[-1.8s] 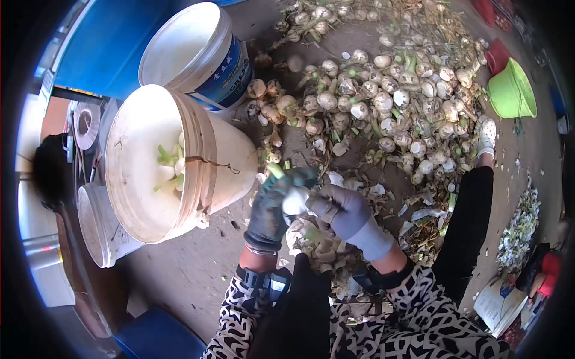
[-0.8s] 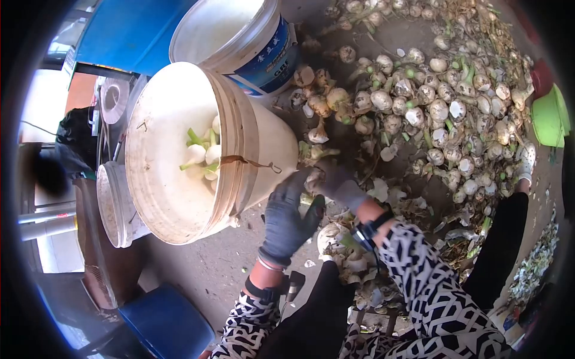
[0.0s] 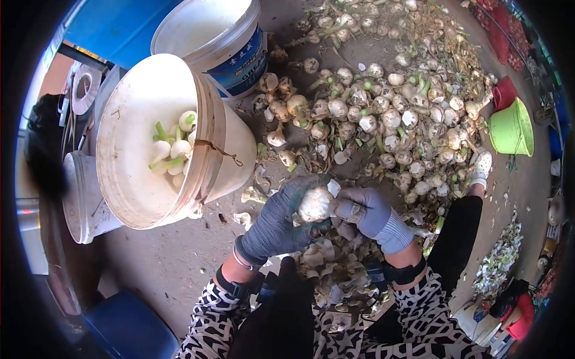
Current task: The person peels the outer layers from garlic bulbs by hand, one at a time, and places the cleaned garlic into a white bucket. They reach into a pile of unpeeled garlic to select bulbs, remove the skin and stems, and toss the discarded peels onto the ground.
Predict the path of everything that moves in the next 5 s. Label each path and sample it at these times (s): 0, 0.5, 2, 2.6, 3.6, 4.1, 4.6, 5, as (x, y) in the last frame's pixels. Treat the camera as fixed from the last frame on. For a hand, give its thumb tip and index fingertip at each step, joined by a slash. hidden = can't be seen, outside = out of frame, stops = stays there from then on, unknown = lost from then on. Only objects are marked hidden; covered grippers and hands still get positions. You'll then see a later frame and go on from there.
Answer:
round garlic bulb: (315, 205) (315, 201) (300, 209) (98, 40) hidden hidden hidden hidden
small garlic bulb with green stem: (287, 158) (287, 158) (287, 158) (287, 158) (331, 176) (317, 190) (317, 182) (313, 189)
left hand: (327, 231)/(320, 179) (274, 209)/(317, 183) (278, 182)/(311, 191) (81, 48)/(93, 4) (324, 184)/(328, 156) (306, 173)/(321, 169) (324, 195)/(320, 168) (297, 191)/(308, 166)
right hand: (335, 207)/(329, 214) (330, 211)/(330, 205) (384, 188)/(366, 188) (293, 171)/(297, 156) (352, 178)/(353, 177) (336, 192)/(323, 193) (330, 185)/(336, 168) (342, 202)/(343, 184)

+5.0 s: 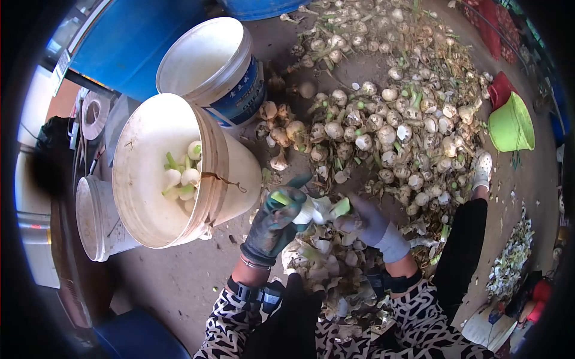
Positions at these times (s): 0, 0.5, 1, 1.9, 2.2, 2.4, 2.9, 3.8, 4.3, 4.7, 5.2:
small garlic bulb with green stem: (302, 211) (286, 206) (226, 165) hidden hidden hidden hidden hidden hidden hidden hidden
small garlic bulb with pale stem: hidden hidden hidden (326, 195) (322, 194) (319, 211) (309, 208) (98, 106) hidden hidden hidden
large yellowish garlic bulb with thick stem: (296, 131) (296, 131) (296, 131) (296, 131) (296, 131) (296, 131) (296, 131) (296, 130) (325, 191) (325, 201) (317, 208)
left hand: (291, 213)/(301, 190) (264, 192)/(286, 185) (215, 143)/(211, 125) (336, 207)/(319, 175) (337, 210)/(322, 180) (328, 202)/(327, 187) (290, 182)/(318, 180) (102, 84)/(83, 70) (341, 210)/(322, 155) (322, 213)/(331, 178) (310, 195)/(323, 186)
right hand: (334, 220)/(336, 203) (328, 231)/(330, 221) (333, 192)/(332, 178) (334, 186)/(332, 181) (342, 192)/(341, 186) (340, 215)/(334, 216) (369, 213)/(351, 216) (306, 151)/(301, 132) (350, 170)/(338, 168) (357, 195)/(353, 189) (347, 208)/(343, 208)

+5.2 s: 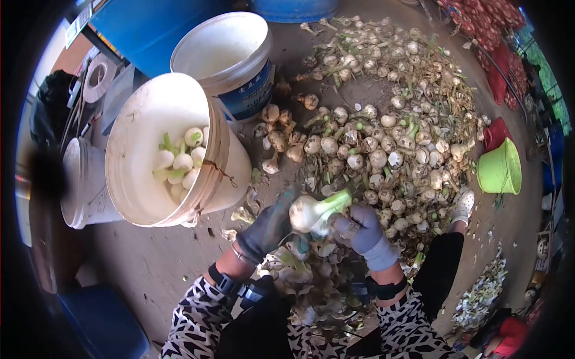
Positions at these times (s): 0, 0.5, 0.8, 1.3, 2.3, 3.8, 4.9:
large yellowish garlic bulb with thick stem: (306, 214) (308, 228) (283, 226) (267, 215) hidden hidden hidden
garlic bulb with dry leaf and green stem: hidden hidden hidden hidden (319, 204) (306, 222) (291, 209)
left hand: (302, 200)/(314, 194) (310, 223)/(315, 208) (271, 194)/(301, 200) (246, 185)/(270, 174) (322, 217)/(311, 183) (286, 205)/(312, 197) (284, 197)/(287, 183)
right hand: (335, 218)/(331, 218) (330, 223)/(315, 225) (359, 240)/(339, 239) (336, 283)/(338, 269) (327, 197)/(325, 192) (384, 241)/(375, 237) (283, 224)/(297, 193)

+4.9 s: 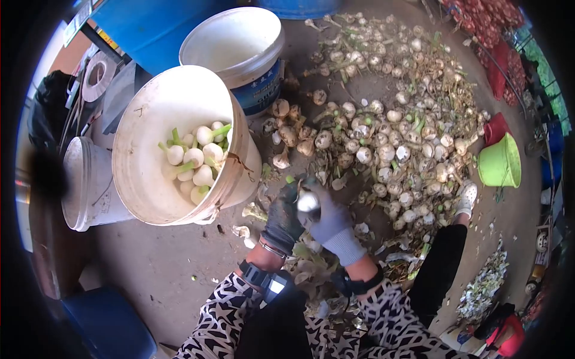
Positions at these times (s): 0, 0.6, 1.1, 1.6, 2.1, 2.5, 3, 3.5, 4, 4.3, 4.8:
garlic bulb with dry leaf and green stem: (307, 203) (252, 164) (219, 140) (219, 140) hidden hidden hidden hidden hidden hidden hidden
garlic bulb with long green stem: hidden hidden hidden hidden (317, 118) (382, 183) (393, 254) (374, 269) (371, 269) (355, 257) (346, 248)
bunch of brownish garlic bulbs: (287, 124) (287, 124) (301, 159) (331, 188) (331, 188) hidden hidden hidden hidden hidden hidden
left hand: (304, 191)/(305, 176) (279, 215)/(275, 202) (314, 176)/(299, 157) (337, 224)/(336, 208) (342, 260)/(349, 253) (382, 200)/(382, 176) (398, 287)/(403, 215) (371, 288)/(380, 225) (373, 283)/(391, 233) (348, 248)/(369, 227) (350, 231)/(352, 208)
right hand: (302, 218)/(316, 186) (286, 140)/(295, 117) (297, 150)/(298, 138) (360, 159)/(364, 140) (318, 123)/(314, 104) (389, 188)/(387, 172) (422, 249)/(414, 247) (376, 288)/(372, 281) (383, 260)/(382, 245) (378, 254)/(371, 244) (368, 257)/(358, 248)

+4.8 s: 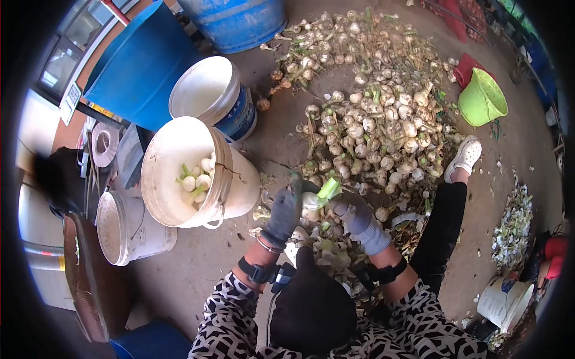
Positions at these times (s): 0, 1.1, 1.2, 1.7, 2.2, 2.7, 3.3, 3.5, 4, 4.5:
garlic bulb with long green stem: (310, 206) (277, 218) (277, 216) (268, 227) hidden hidden hidden hidden hidden hidden
large tan garlic bulb: (382, 214) (382, 214) (382, 214) (382, 214) (382, 214) (382, 214) (382, 214) (376, 226) (320, 200) (303, 207)
left hand: (311, 192)/(307, 175) (263, 201)/(283, 197) (268, 204)/(282, 195) (249, 203)/(279, 184) (185, 194)/(218, 169) (302, 225)/(305, 225) (308, 223)/(309, 217) (295, 220)/(294, 218) (321, 216)/(312, 190) (303, 211)/(306, 194)
right hand: (324, 205)/(320, 203) (330, 211)/(323, 208) (317, 233)/(320, 219) (322, 236)/(321, 226) (316, 255)/(327, 227) (301, 218)/(291, 205) (335, 223)/(333, 216) (375, 221)/(385, 223) (339, 216)/(355, 192) (320, 205)/(315, 207)

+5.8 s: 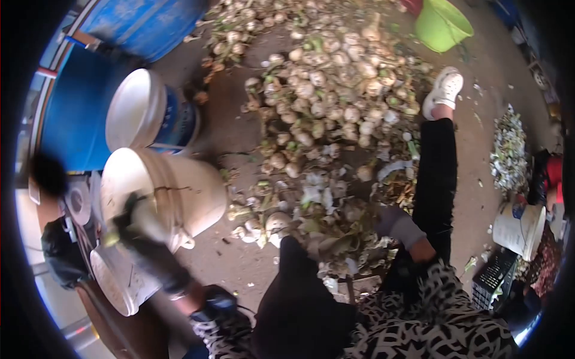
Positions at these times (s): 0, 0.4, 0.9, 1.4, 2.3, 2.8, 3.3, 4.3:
tan garlic bulb: (365, 172) (365, 172) (302, 179) (271, 200) (226, 182) hidden hidden hidden
dirty garlic bulb with green stem: hidden hidden hidden hidden hidden (335, 150) (288, 185) (267, 192)
left hand: (130, 219)/(133, 202) (282, 197)/(275, 175) (310, 196)/(287, 161) (260, 193)/(259, 178) (229, 181)/(215, 169) (255, 191)/(236, 165) (305, 200)/(280, 163) (244, 180)/(256, 172)
right hand: (373, 229)/(379, 214) (366, 155)/(372, 163) (311, 163)/(308, 164) (280, 198)/(271, 196) (396, 277)/(380, 283) (327, 153)/(335, 141) (306, 172)/(300, 167) (274, 190)/(282, 201)

